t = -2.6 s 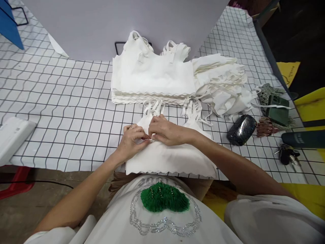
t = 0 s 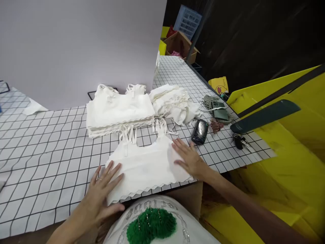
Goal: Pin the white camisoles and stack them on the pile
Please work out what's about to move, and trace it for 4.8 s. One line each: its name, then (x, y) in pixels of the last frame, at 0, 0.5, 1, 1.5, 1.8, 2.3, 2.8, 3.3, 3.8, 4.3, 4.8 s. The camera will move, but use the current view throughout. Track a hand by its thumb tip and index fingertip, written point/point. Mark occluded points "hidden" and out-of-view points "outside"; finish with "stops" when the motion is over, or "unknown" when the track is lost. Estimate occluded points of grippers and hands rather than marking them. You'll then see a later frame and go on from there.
white camisole with scalloped hem: (148, 167) (149, 167) (149, 166) (153, 170) (158, 169) (160, 174) (160, 168) (152, 167) stops
left hand: (123, 193)/(126, 170) (157, 140)/(155, 139) (156, 122)/(155, 122) (168, 131)/(166, 127) (165, 139)/(162, 146) (174, 147)/(172, 157) (173, 144)/(171, 150) (156, 156)/(154, 155) (157, 155)/(156, 157) stops
right hand: (173, 159)/(168, 144) (177, 123)/(176, 124) (162, 117)/(162, 118) (168, 115)/(165, 117) (172, 120)/(169, 121) (165, 145)/(158, 142) (171, 141)/(170, 142) (165, 144)/(164, 146) (161, 150)/(161, 153) (159, 153)/(158, 154) (160, 150)/(161, 154)

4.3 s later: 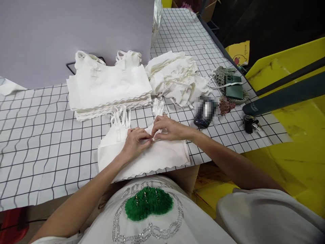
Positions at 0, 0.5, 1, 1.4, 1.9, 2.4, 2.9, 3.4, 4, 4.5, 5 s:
white camisole with scalloped hem: hidden hidden hidden hidden hidden hidden hidden (179, 75) (207, 47) hidden (116, 139)
left hand: (151, 140)/(151, 142) (152, 139)/(152, 141) (153, 141)/(151, 143) (153, 140)/(152, 143) (152, 140)/(151, 142) (153, 141)/(151, 142) (144, 158)/(146, 139) (123, 153)/(121, 136) (108, 119)/(112, 104) (198, 62)/(171, 24) (87, 99)/(90, 105)
right hand: (154, 138)/(153, 138) (156, 134)/(157, 138) (153, 134)/(156, 139) (154, 137)/(158, 140) (153, 135)/(154, 139) (153, 112)/(160, 113) (157, 143)/(153, 123) (182, 95)/(177, 94) unknown

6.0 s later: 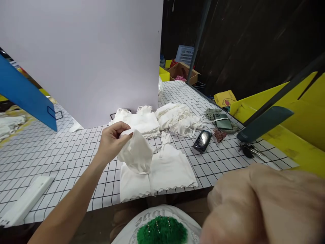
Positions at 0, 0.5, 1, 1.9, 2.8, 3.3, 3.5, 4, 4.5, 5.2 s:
white camisole with scalloped hem: (137, 153) (137, 154) (140, 150) (153, 130) (141, 132) (147, 130) (150, 128) (145, 118) (158, 114) (139, 121)
left hand: (132, 134)/(130, 132) (134, 136)/(131, 135) (141, 131)/(139, 132) (132, 126)/(128, 126) (127, 129)/(124, 127) (140, 113)/(142, 119) (136, 109)/(136, 118) (137, 118)/(137, 113) (150, 129)/(157, 129) (104, 111)/(109, 114)

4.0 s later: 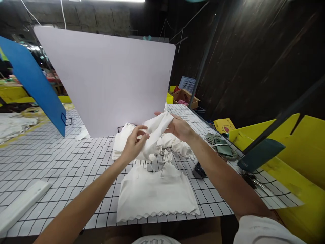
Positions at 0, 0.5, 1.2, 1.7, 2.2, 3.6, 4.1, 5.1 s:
white camisole with scalloped hem: (154, 134) (165, 132) (151, 136) (150, 129) (146, 134) (145, 141) (139, 145) (148, 133)
left hand: (148, 134)/(147, 129) (157, 145)/(162, 146) (125, 125)/(127, 128) (137, 112)/(139, 115) (150, 122)/(151, 122) (148, 119)/(145, 124) (145, 118)/(144, 117) (126, 124)/(121, 128)

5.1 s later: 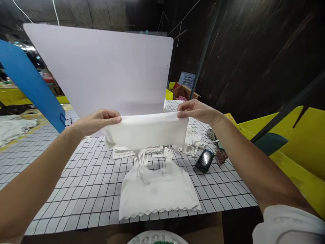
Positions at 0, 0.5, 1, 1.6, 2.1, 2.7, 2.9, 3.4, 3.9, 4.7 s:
white camisole with scalloped hem: (147, 132) (152, 127) (156, 104) (156, 172) (157, 188) (156, 188) (156, 190) (153, 190) (156, 191) (156, 186)
left hand: (124, 123)/(120, 127) (106, 112)/(102, 117) (122, 99)/(117, 96) (128, 174)/(129, 177) (120, 198)/(127, 201) (127, 182)/(126, 179) (128, 181)/(127, 179) (137, 151)/(133, 156) (136, 151)/(132, 155) (141, 150)/(140, 155)
right hand: (177, 116)/(179, 117) (207, 103)/(204, 110) (190, 95)/(194, 95) (186, 171)/(182, 169) (196, 194)/(189, 195) (184, 178)/(186, 179) (179, 200)/(176, 180) (166, 184)/(161, 177) (148, 166)/(146, 164) (139, 148)/(140, 157)

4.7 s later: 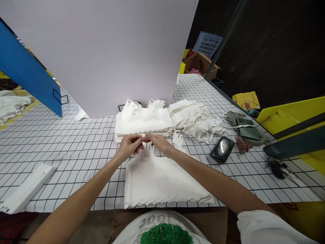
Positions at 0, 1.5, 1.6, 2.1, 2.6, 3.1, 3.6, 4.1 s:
left hand: (147, 137)/(145, 142) (149, 154)/(147, 154) (151, 162)/(148, 159) (149, 167)/(149, 168) (149, 166)/(148, 169) (149, 167)/(147, 171) (148, 167)/(145, 170) (147, 167)/(144, 169)
right hand: (144, 134)/(145, 144) (149, 149)/(149, 152) (151, 151)/(151, 154) (154, 160)/(154, 165) (151, 161)/(152, 165) (150, 162)/(150, 166) (146, 161)/(147, 162) (139, 132)/(140, 135)

